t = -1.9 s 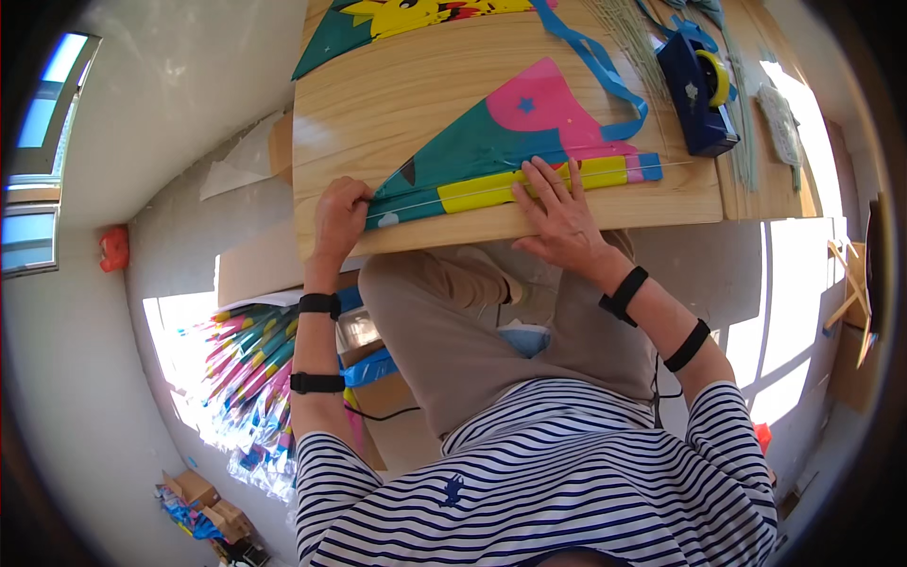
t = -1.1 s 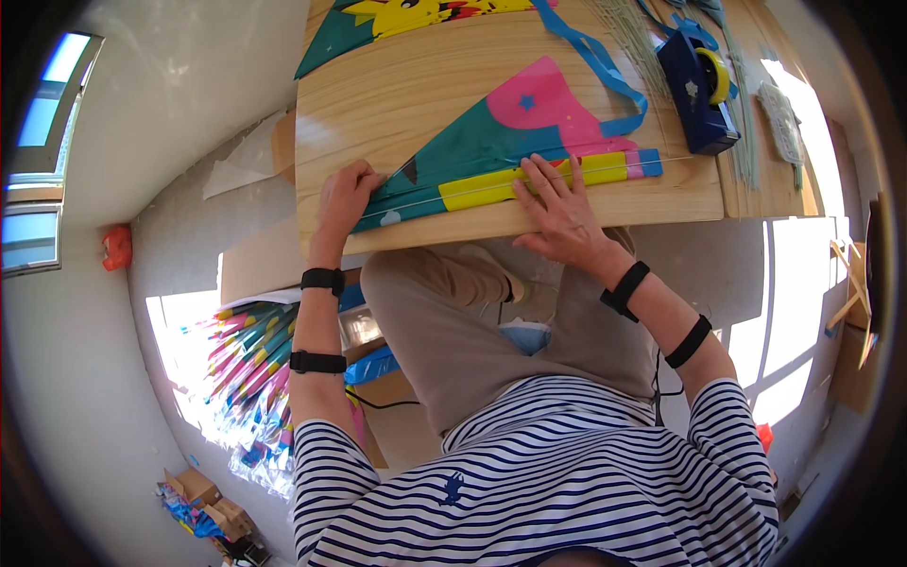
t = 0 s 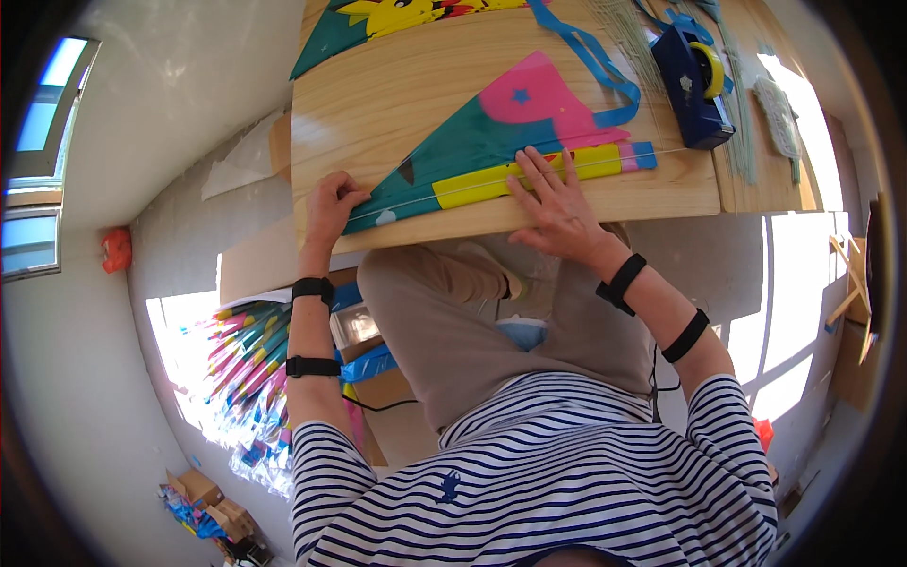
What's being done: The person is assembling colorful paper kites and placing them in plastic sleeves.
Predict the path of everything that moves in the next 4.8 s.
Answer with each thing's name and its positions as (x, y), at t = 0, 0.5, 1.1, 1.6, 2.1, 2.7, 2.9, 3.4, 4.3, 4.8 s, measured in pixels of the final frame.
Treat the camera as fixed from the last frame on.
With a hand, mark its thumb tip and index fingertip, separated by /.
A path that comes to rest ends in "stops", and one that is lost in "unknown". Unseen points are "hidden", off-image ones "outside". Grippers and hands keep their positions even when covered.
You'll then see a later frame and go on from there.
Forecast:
teal, pink and yellow kite with blue tail: (489, 152) (495, 148) stops
left hand: (360, 195)/(351, 194) (502, 231)/(484, 150) (503, 235)/(490, 153) (502, 235)/(491, 152) (503, 235)/(494, 152) (507, 236)/(495, 152) (514, 224)/(495, 151) (514, 232)/(498, 152) stops
right hand: (514, 240)/(513, 181) (506, 234)/(509, 178) (521, 225)/(509, 178) (621, 112)/(638, 110) (658, 77)/(664, 81) (711, 5)/(700, 9) (420, 99)/(429, 92) (628, 110)/(629, 93) (582, 127)/(584, 127) (571, 110)/(567, 105)

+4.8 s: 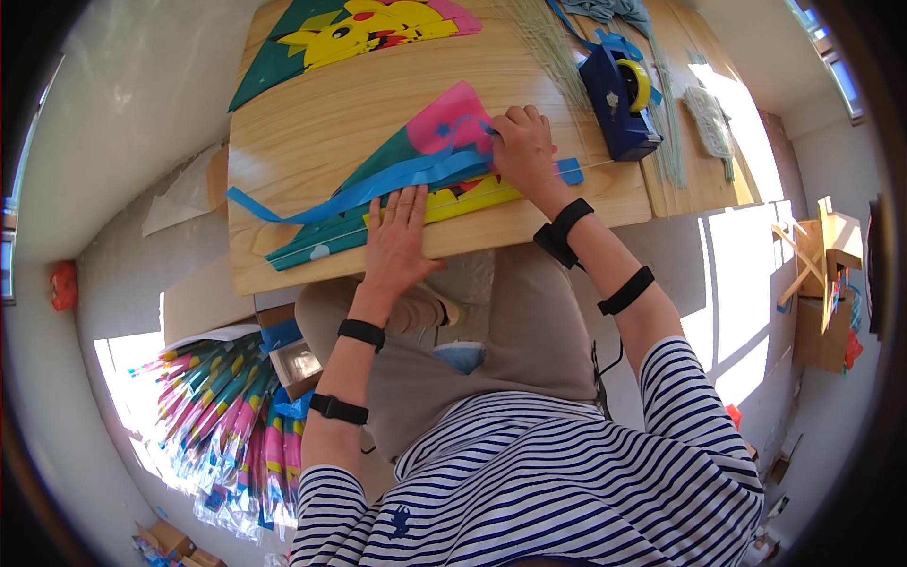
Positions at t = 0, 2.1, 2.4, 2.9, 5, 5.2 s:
left hand: (440, 259)/(423, 182) (441, 261)/(426, 186) (396, 235)/(382, 199) (417, 197)/(408, 172) (387, 193)/(376, 199) (385, 191)/(374, 200)
right hand: (497, 135)/(493, 130) (436, 217)/(462, 159) (431, 217)/(460, 158) stops

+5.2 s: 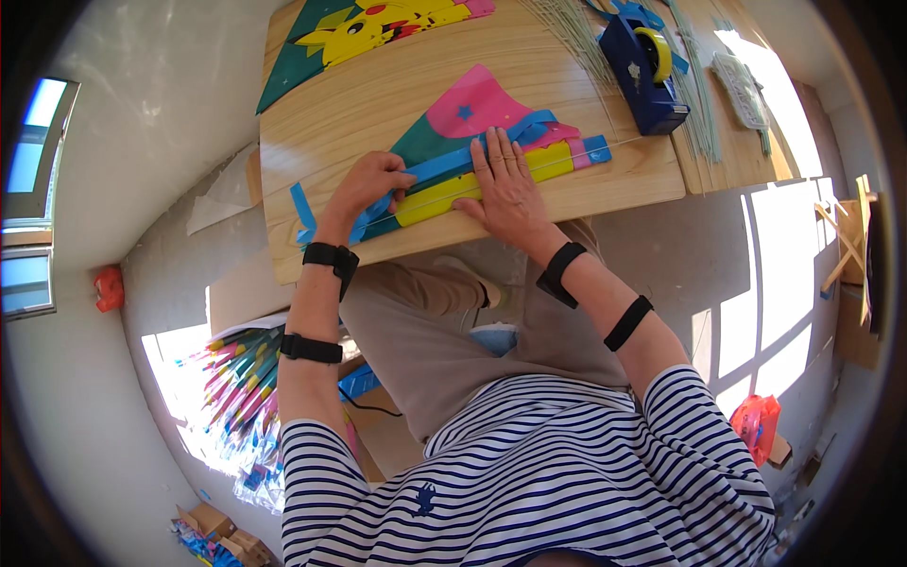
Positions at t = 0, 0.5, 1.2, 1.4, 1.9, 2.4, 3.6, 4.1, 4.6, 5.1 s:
left hand: (413, 179)/(402, 188) (411, 182)/(401, 189) (288, 233)/(280, 235) (283, 235)/(276, 241) (383, 164)/(379, 173) (434, 162)/(432, 166) (431, 174)/(445, 162) (437, 184)/(442, 164) (440, 185)/(446, 165) (452, 187)/(449, 163)

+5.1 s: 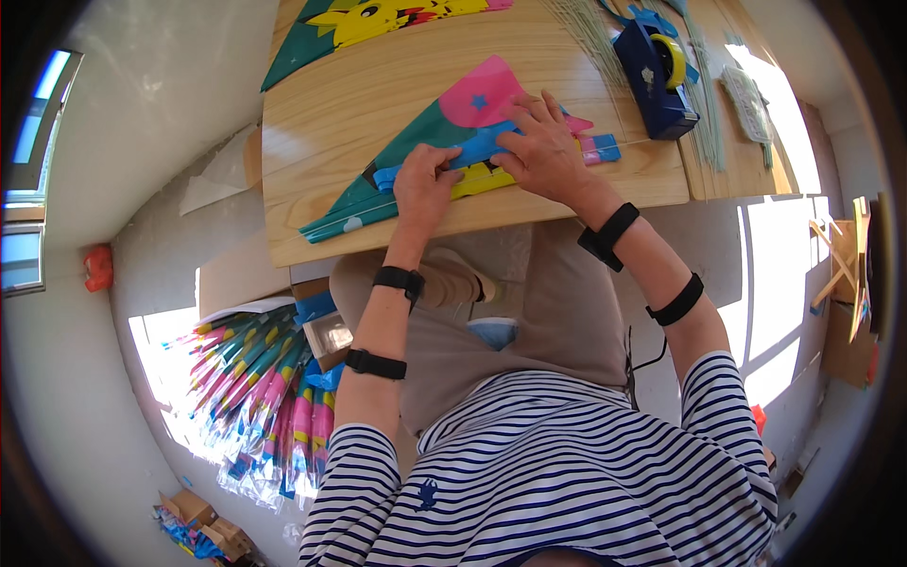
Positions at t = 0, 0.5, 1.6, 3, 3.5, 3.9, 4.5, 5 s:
left hand: (460, 176)/(459, 152) (459, 171)/(459, 154) (439, 185)/(437, 162) (417, 208)/(407, 191) (406, 198)/(403, 189) (395, 170)/(396, 166) (400, 165)/(395, 163) (434, 189)/(435, 158)
right hand: (501, 158)/(509, 146) (477, 189)/(470, 150) (490, 194)/(487, 153) (495, 187)/(488, 161) (502, 157)/(493, 154) (486, 140)/(488, 132) (480, 143)/(484, 127) (481, 142)/(480, 123)

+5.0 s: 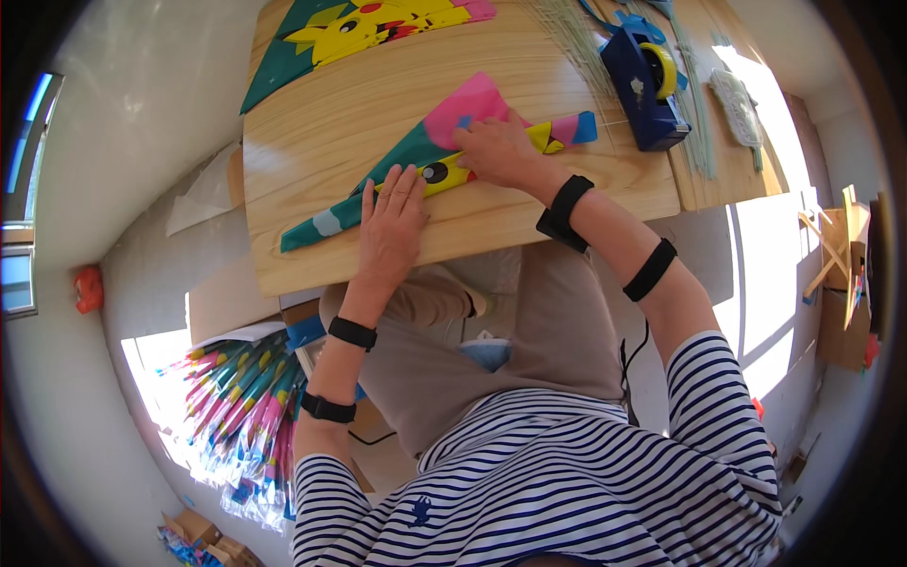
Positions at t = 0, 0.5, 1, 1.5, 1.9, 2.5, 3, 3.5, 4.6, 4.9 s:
teal, pink and yellow kite with blue tail: (442, 162) (443, 159) (439, 156) (424, 164) (428, 158) (430, 152) (421, 156) (416, 161) (415, 203) (416, 203)
left hand: (419, 213)/(417, 181) (422, 216)/(419, 176) (421, 210)/(414, 171) (365, 242)/(339, 201) (372, 233)/(343, 196) (370, 186)/(364, 178) (371, 180)/(361, 161) (336, 221)/(309, 190) (463, 235)/(440, 194) (471, 239)/(449, 196)
right hand: (464, 162)/(463, 141) (506, 170)/(504, 138) (526, 146)/(513, 127) (529, 144)/(514, 124) (524, 140)/(515, 132) (517, 124)/(512, 107) (483, 173)/(474, 131) (485, 177)/(476, 133) (494, 206)/(490, 202) (505, 206)/(500, 202)

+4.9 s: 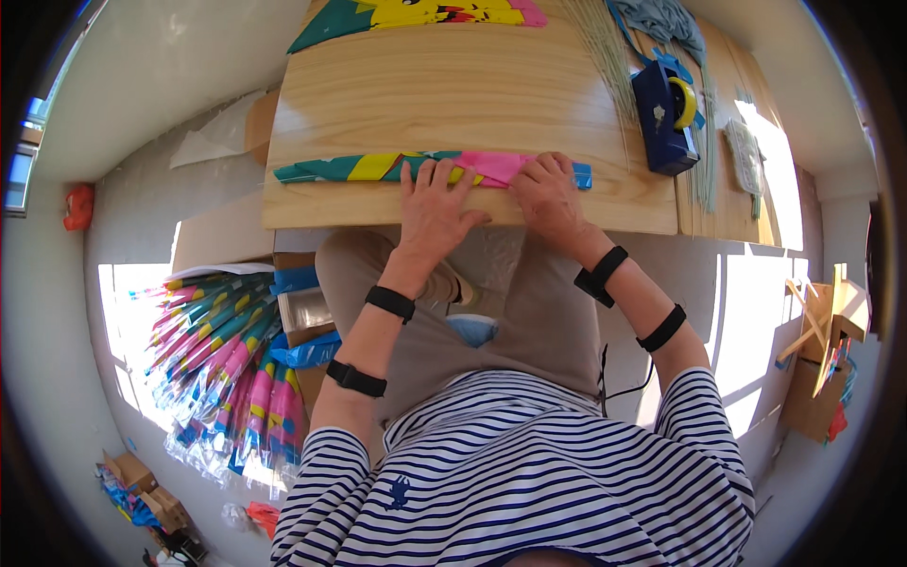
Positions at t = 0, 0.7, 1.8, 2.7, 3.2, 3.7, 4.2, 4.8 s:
right hand: (521, 189)/(517, 185) (500, 206)/(504, 163) (561, 193)/(556, 186) (575, 174)/(569, 172) (573, 170)/(572, 168) (553, 161)/(562, 187) (548, 174)/(551, 191) (548, 185)/(543, 162)

